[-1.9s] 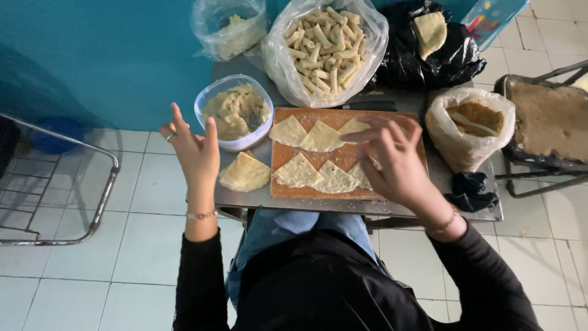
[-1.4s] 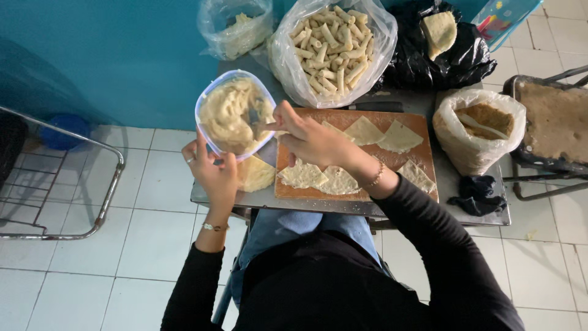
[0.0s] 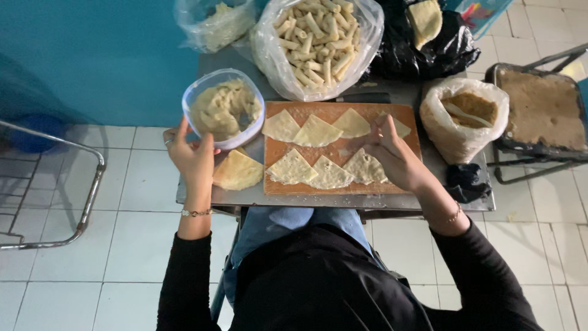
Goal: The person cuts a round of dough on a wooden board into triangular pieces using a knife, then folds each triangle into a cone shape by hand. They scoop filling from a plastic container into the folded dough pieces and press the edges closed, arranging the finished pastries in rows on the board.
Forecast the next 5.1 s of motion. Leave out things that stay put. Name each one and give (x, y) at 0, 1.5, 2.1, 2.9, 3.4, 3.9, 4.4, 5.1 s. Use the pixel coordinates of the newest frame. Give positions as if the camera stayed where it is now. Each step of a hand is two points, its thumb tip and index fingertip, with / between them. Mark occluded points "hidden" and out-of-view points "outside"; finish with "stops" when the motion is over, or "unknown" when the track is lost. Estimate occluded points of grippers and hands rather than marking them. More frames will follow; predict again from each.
left hand: (208, 135)/(189, 113) (349, 201)/(358, 181) (348, 200)/(361, 179) (348, 203)/(362, 179) (348, 201)/(361, 178) (348, 200)/(359, 176) (327, 212)/(324, 192) (320, 205)/(319, 183)
right hand: (368, 146)/(370, 127) (353, 207)/(355, 175) (360, 196)/(372, 163) (373, 194)/(374, 157) (370, 192)/(370, 155) (364, 190)/(366, 154) (331, 196)/(323, 163) (321, 210)/(317, 176)

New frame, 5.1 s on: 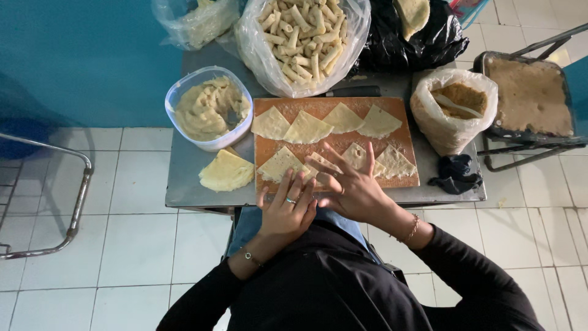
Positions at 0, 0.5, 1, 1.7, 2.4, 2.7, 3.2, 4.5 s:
left hand: (314, 201)/(312, 179) (313, 199)/(312, 178) (305, 208)/(291, 177) (289, 195)/(279, 169) (288, 193)/(279, 169) (288, 193)/(278, 168) (285, 193)/(275, 173) (347, 206)/(343, 180)
right hand: (315, 206)/(309, 172) (316, 208)/(313, 169) (306, 174)/(308, 153) (299, 177)/(291, 154) (288, 197)/(290, 161) (289, 204)/(289, 167) (280, 209)/(278, 180) (409, 173)/(418, 162)

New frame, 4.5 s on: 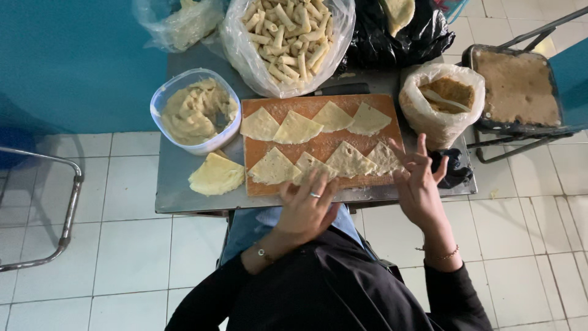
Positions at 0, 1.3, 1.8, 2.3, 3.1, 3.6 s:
right hand: (398, 169)/(407, 159) (326, 200)/(335, 169) (346, 193)/(359, 159) (389, 181)/(378, 158) (372, 189)/(394, 154) (395, 187)/(412, 170)

